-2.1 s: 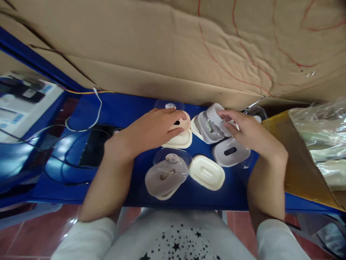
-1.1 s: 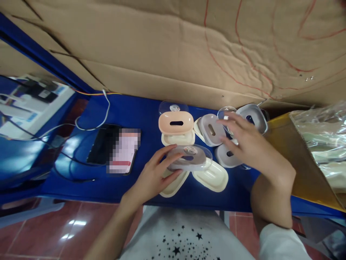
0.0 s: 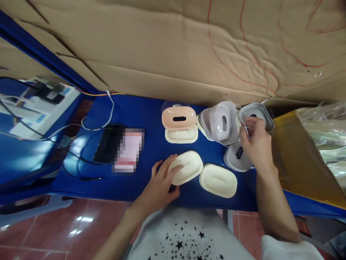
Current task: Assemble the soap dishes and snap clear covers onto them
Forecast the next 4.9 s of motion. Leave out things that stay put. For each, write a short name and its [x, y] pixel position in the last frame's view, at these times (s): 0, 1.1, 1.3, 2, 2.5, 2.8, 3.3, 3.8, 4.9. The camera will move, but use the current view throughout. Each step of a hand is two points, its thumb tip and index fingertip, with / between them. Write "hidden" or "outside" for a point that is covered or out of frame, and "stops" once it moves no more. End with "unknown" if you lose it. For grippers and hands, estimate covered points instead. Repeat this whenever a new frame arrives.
peach soap dish tray: [179, 118] [179, 118] [181, 118] [182, 153] [183, 153] [183, 154] [180, 155] [181, 156] [184, 158]
cream soap dish base: [185, 168] [182, 157] [181, 157] hidden hidden hidden hidden hidden hidden
clear cover with sticker: [176, 105] [176, 105] [176, 105] [176, 105] [176, 105] [176, 105] [176, 105] [176, 109] [183, 156]
left hand: [172, 182]/[182, 168] [178, 138]/[172, 115] [182, 133]/[173, 110] [176, 170]/[175, 149] [175, 169]/[174, 147] [174, 169]/[177, 151] [167, 147]/[171, 131] [162, 124]/[174, 112] [175, 172]/[178, 156]
right hand: [240, 128]/[244, 119] [200, 170]/[192, 166] [197, 165]/[188, 163] [193, 168]/[189, 156] [193, 169]/[188, 156] [194, 168]/[186, 158] [193, 167]/[188, 155] [197, 165]/[192, 157] [194, 172]/[193, 150]

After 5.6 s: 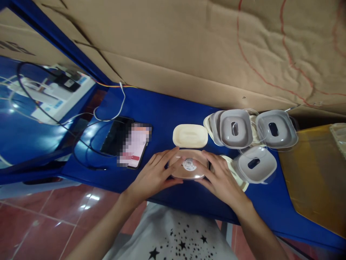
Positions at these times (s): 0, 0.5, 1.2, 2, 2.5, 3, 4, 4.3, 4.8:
peach soap dish tray: [189, 165] [187, 164] [169, 157] [176, 142] [174, 140] [170, 134] [173, 118] stops
grey soap dish tray: [236, 129] [236, 129] [236, 129] [236, 129] [236, 129] [236, 129] [233, 132] [206, 148] [196, 158]
cream soap dish base: [190, 136] [190, 136] [190, 136] [190, 136] [190, 136] [193, 120] [186, 162] [190, 166] [177, 162]
clear cover with sticker: [189, 164] [187, 162] [168, 156] [176, 140] [174, 139] [170, 132] [173, 115] stops
left hand: [181, 178]/[187, 158] [180, 177]/[183, 157] [170, 168]/[160, 154] [175, 156]/[169, 138] [178, 155]/[165, 140] [175, 145]/[162, 134] [177, 171]/[184, 158] [180, 168]/[191, 154] [183, 166]/[184, 146]
right hand: [199, 176]/[192, 161] [198, 175]/[188, 162] [197, 169]/[195, 150] [192, 161]/[191, 141] [193, 149]/[193, 132] [194, 150]/[192, 134] [231, 142]/[244, 123] [223, 161]/[210, 150] [207, 171]/[195, 162]

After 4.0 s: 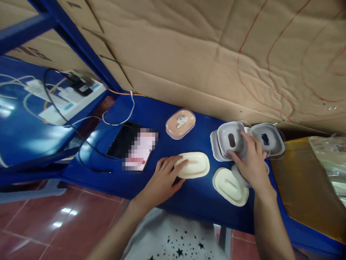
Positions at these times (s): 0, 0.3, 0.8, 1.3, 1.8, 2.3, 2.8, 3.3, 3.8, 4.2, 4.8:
grey soap dish tray: [231, 140] [209, 153] [199, 163] [196, 161] [195, 165] [194, 163] [194, 162] [193, 158] [192, 148] [185, 142] [173, 144]
grey soap dish tray: [217, 146] [217, 146] [217, 146] [217, 146] [217, 146] [217, 146] [217, 146] [217, 146] [220, 143] [213, 148] [207, 154]
cream soap dish base: [192, 165] [196, 169] [183, 166] [185, 176] [186, 187] [190, 188] [188, 185] hidden hidden hidden hidden
left hand: [180, 175]/[188, 162] [183, 172]/[194, 159] [186, 171]/[188, 151] [186, 173]/[194, 146] [187, 175]/[196, 150] [186, 172]/[195, 150] [186, 169]/[194, 151] [183, 165]/[195, 157] [182, 157]/[190, 151] [184, 156]/[190, 151] [187, 163]/[197, 157]
right hand: [230, 149]/[241, 132] [224, 165]/[214, 154] [209, 174]/[199, 165] [199, 174]/[193, 168] [197, 179]/[191, 171] [195, 179]/[189, 169] [197, 175]/[190, 167] [201, 173]/[188, 165] [206, 168]/[202, 156] [211, 166]/[207, 160] [207, 172]/[202, 162]

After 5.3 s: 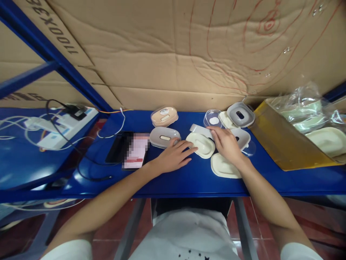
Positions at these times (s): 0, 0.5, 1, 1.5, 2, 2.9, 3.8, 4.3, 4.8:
grey soap dish tray: [241, 138] [241, 138] [241, 138] [235, 140] [214, 163] [203, 160] [195, 162] stops
cream soap dish base: [226, 166] [226, 166] [226, 160] [200, 160] [192, 158] hidden hidden hidden hidden
cream soap dish base: [201, 146] [206, 141] [201, 142] stops
clear cover with sticker: [250, 149] [250, 149] [250, 149] [250, 149] [250, 149] [250, 149] [233, 152] [200, 162] [197, 162]
left hand: [190, 157]/[196, 149] [202, 142]/[200, 137] [196, 172]/[198, 169] [193, 174]/[197, 158] [191, 171]/[196, 145] [192, 170]/[198, 155] [190, 175]/[193, 158] [190, 177]/[195, 146] [189, 177]/[197, 149]
right hand: [212, 132]/[207, 130] [235, 120]/[229, 118] [225, 173]/[219, 166] [227, 150]/[230, 139] [225, 185]/[219, 173] [207, 177]/[199, 167] [229, 162]/[231, 144] [204, 177]/[201, 155] [199, 177]/[192, 156]

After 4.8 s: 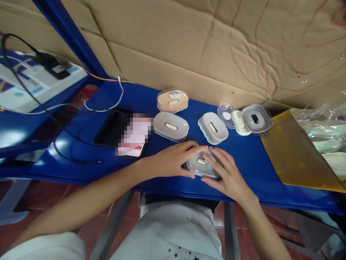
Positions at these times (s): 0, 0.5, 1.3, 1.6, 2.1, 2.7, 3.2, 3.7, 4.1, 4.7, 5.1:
grey soap dish tray: [213, 127] [213, 127] [213, 127] [213, 127] [213, 128] [243, 144] [262, 154] [269, 157] [269, 157] [259, 153] [256, 164]
grey soap dish tray: [204, 162] [202, 163] [202, 164] [201, 164] [204, 159] [205, 140] [204, 121] stops
cream soap dish base: [212, 140] [212, 140] [212, 140] [212, 140] [212, 140] [212, 140] [239, 149] [214, 156] [213, 155] [212, 161] [213, 162]
clear cover with sticker: [205, 161] [203, 161] [203, 162] [202, 162] [206, 158] [206, 138] [205, 119] stops
clear cover with sticker: [227, 115] [227, 115] [227, 115] [227, 115] [227, 115] [227, 115] [227, 115] [227, 115] [232, 122] stops
left hand: [193, 176]/[210, 148] [192, 174]/[207, 150] [191, 176]/[208, 150] [191, 176]/[207, 152] [191, 167]/[205, 157] [201, 149]/[204, 137] [213, 153]/[227, 147] [206, 163]/[205, 162] [202, 158]/[207, 150] [201, 173]/[210, 150] [200, 168]/[213, 149]
right hand: [204, 177]/[204, 155] [203, 175]/[200, 154] [201, 174]/[199, 153] [200, 177]/[200, 155] [216, 144]/[211, 132] [244, 157]/[244, 147] [258, 166]/[258, 156] [229, 135]/[229, 126] [250, 128]/[247, 124] [247, 155]/[258, 143] [250, 169]/[261, 155]

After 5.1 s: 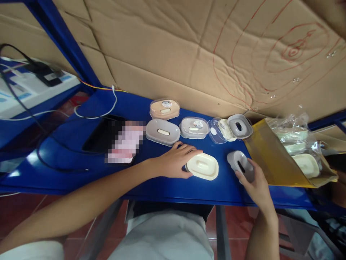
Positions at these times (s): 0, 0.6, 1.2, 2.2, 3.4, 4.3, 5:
grey soap dish tray: [241, 166] [200, 161] [198, 158] [197, 160] [198, 157] [197, 143] [197, 143]
grey soap dish tray: [240, 126] [240, 126] [240, 126] [240, 126] [240, 126] [240, 126] [242, 140]
clear cover with sticker: [217, 131] [217, 131] [217, 131] [219, 135] [198, 153] [197, 140] [198, 140]
left hand: [191, 173]/[203, 153] [188, 171]/[202, 154] [188, 172]/[200, 148] [189, 173]/[201, 144] [192, 167]/[202, 144] [187, 148]/[196, 142] [195, 160]/[207, 149]
right hand: [236, 172]/[245, 158] [201, 176]/[200, 156] [198, 170]/[194, 154] [218, 142]/[224, 129] [201, 169]/[199, 146] [231, 138]/[233, 132] [258, 152]/[250, 141]

